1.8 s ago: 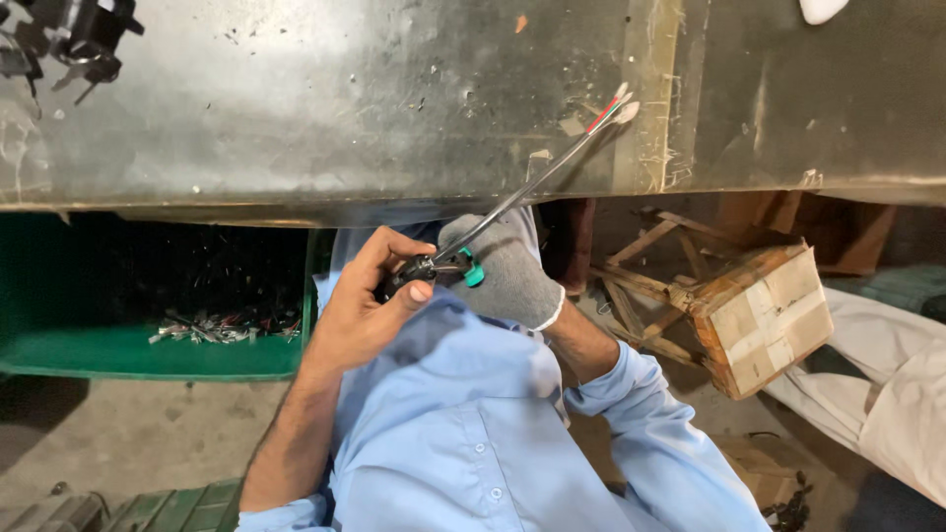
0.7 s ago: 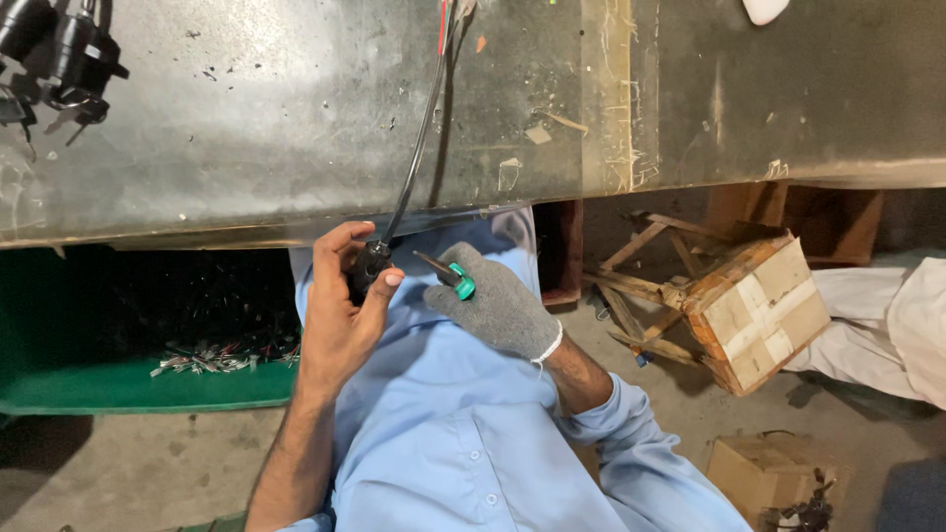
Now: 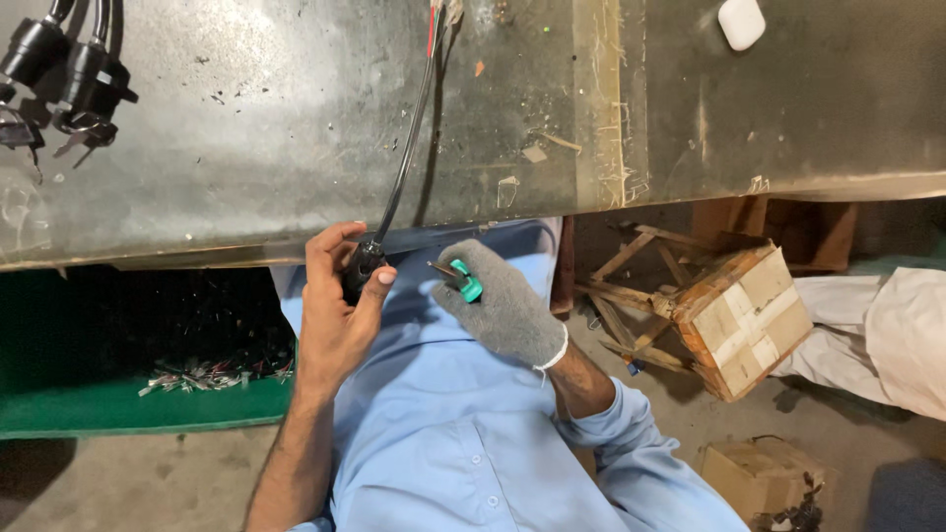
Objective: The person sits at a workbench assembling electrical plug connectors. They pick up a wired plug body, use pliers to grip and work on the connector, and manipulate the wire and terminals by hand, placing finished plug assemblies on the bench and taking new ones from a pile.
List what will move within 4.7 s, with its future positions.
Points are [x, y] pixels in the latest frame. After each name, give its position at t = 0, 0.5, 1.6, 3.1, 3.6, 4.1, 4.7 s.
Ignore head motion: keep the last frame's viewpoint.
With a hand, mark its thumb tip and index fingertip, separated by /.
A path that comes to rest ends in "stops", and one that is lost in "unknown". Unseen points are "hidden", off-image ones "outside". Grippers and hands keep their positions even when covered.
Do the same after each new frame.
black wired key switch: [362, 266] [364, 270] [395, 285] [409, 296] [409, 278] [410, 290] [406, 297]
left hand: [390, 269]/[355, 226] [395, 270]/[359, 235] [409, 286]/[407, 271] [432, 305]/[421, 277] [434, 285]/[405, 254] [433, 295]/[416, 272] [433, 305]/[419, 279]

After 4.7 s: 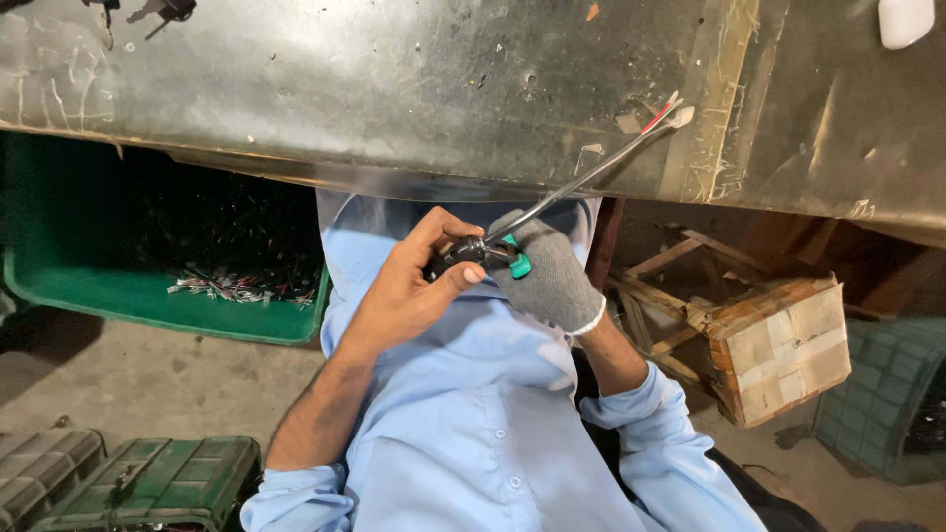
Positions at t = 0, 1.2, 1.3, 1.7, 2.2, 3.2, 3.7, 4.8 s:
green-handled pliers: [511, 257] [496, 251] [499, 248] [492, 251] [500, 261] [494, 250] [506, 258] [507, 252]
black wired key switch: [458, 254] [454, 233] [452, 233] [452, 226] [445, 257] [447, 234] [448, 255] [451, 252]
left hand: [486, 269]/[474, 237] [480, 244]/[451, 206] [477, 244]/[449, 206] [476, 240]/[448, 203] [467, 267]/[463, 244] [475, 246]/[449, 213] [471, 268]/[466, 241] [478, 267]/[465, 236]

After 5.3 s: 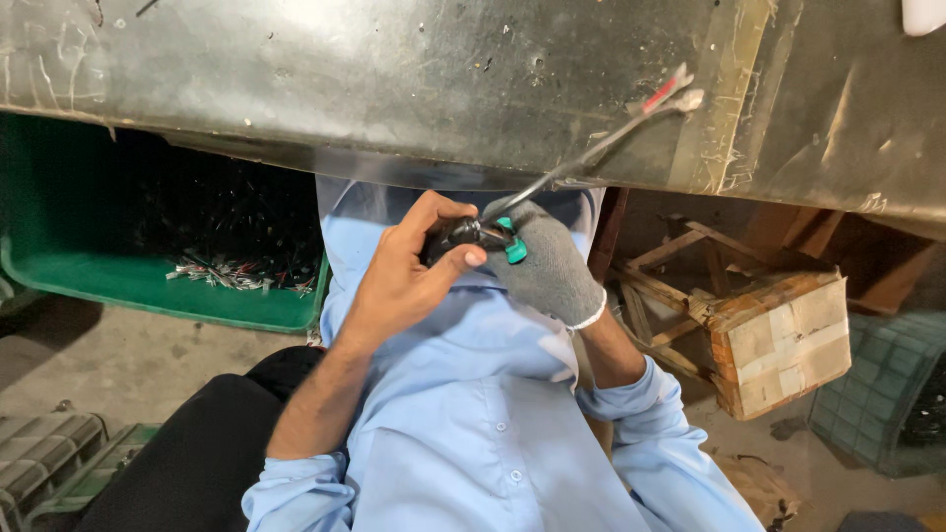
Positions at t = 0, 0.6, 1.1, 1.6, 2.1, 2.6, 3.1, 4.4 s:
left hand: [484, 251]/[467, 216] [485, 231]/[458, 199] [478, 248]/[474, 226] [489, 232]/[457, 191] [479, 246]/[464, 220] [482, 244]/[461, 211] [488, 237]/[462, 206] [490, 235]/[459, 196]

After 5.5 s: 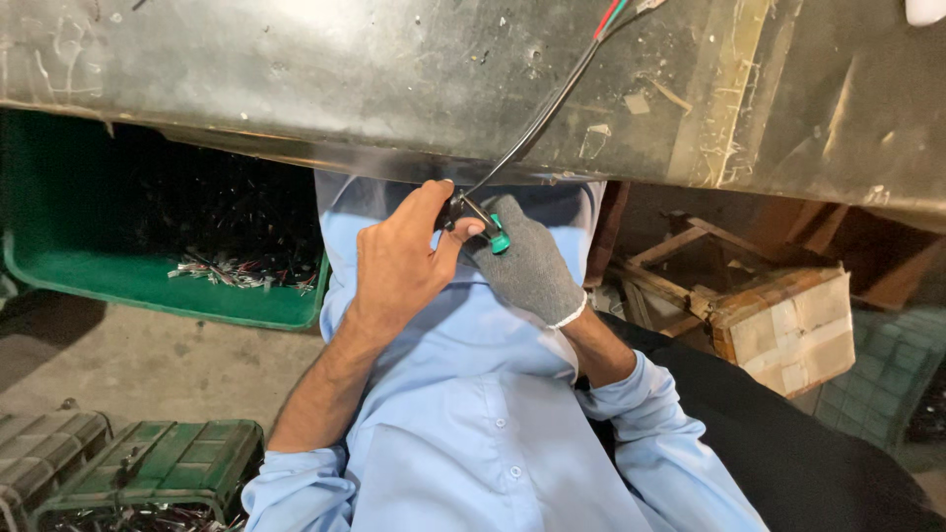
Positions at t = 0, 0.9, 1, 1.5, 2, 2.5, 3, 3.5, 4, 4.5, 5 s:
green-handled pliers: [494, 233] [496, 235] [497, 238] [500, 274] [495, 280] [518, 263] [518, 243] [515, 253] [554, 76] [573, 62] [580, 181]
black wired key switch: [449, 211] [437, 212] [431, 220] [434, 229] [438, 256] [448, 215] [449, 218] [457, 204] outside outside outside
black wired key switch: hidden hidden hidden hidden hidden hidden outside outside outside [164, 15] [429, 191]
left hand: [477, 222]/[449, 193] [482, 230]/[459, 202] [478, 236]/[467, 217] [462, 280]/[445, 246] [471, 300]/[459, 271] [494, 270]/[464, 224] [484, 261]/[485, 230] [489, 254]/[455, 213] outside outside [458, 189]/[433, 151]
right hand: [472, 243]/[486, 217] [483, 247]/[493, 221] [487, 251]/[490, 223] [479, 295]/[492, 262] [478, 286]/[483, 264] [495, 284]/[507, 249] [498, 255]/[499, 224] [487, 269]/[501, 239] [539, 81]/[559, 50] [551, 47]/[586, 29] [538, 171]/[553, 163]

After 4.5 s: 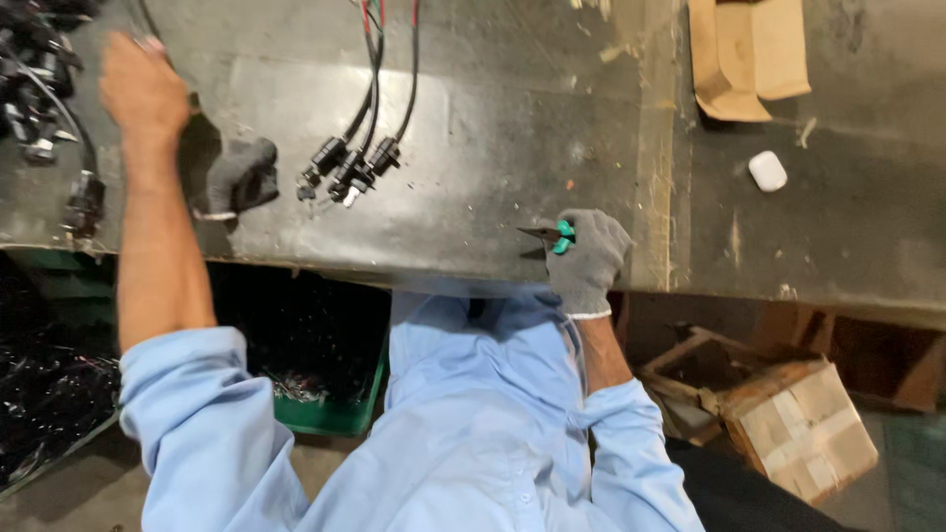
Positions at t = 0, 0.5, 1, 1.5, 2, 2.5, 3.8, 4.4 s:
green-handled pliers: [559, 235] [572, 298] [523, 337] [527, 332] [526, 336] [527, 328] [533, 330] [542, 311]
black wired key switch: [346, 226] [478, 310] [478, 328] [490, 334] [486, 324] [485, 323] [498, 330] [482, 256]
left hand: [182, 17]/[142, 15] [498, 307]/[482, 285] [495, 329]/[481, 315] [491, 327]/[496, 332] [498, 325]/[490, 312] [498, 322]/[490, 313] [495, 314]/[498, 326] [498, 258]/[483, 234]
right hand: [546, 228]/[563, 220] [546, 293]/[555, 289] [514, 350]/[521, 328] [519, 341]/[515, 327] [516, 351]/[522, 332] [515, 338]/[523, 319] [519, 339]/[521, 322] [525, 323]/[533, 299]

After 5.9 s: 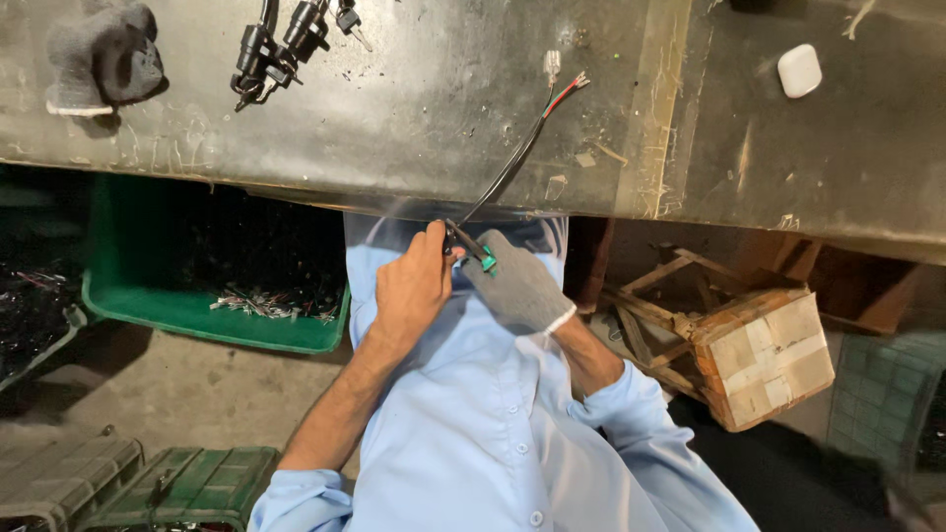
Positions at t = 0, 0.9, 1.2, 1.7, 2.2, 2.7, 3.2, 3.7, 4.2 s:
green-handled pliers: [480, 254] [483, 247] [490, 250] [493, 243] [511, 253] [517, 250] [500, 251] [488, 254] [489, 254]
black wired key switch: [446, 239] [449, 232] [445, 242] [417, 175] [316, 46] stops
left hand: [462, 252]/[444, 233] [466, 241]/[449, 229] [455, 242]/[462, 249] [416, 180]/[414, 143] unknown
right hand: [472, 266]/[485, 251] [470, 255]/[481, 243] [473, 259]/[477, 240] [471, 253]/[481, 236] [488, 262]/[497, 251] [494, 255]/[498, 244] [483, 261]/[493, 248] [474, 263]/[478, 243] [477, 267]/[490, 248]

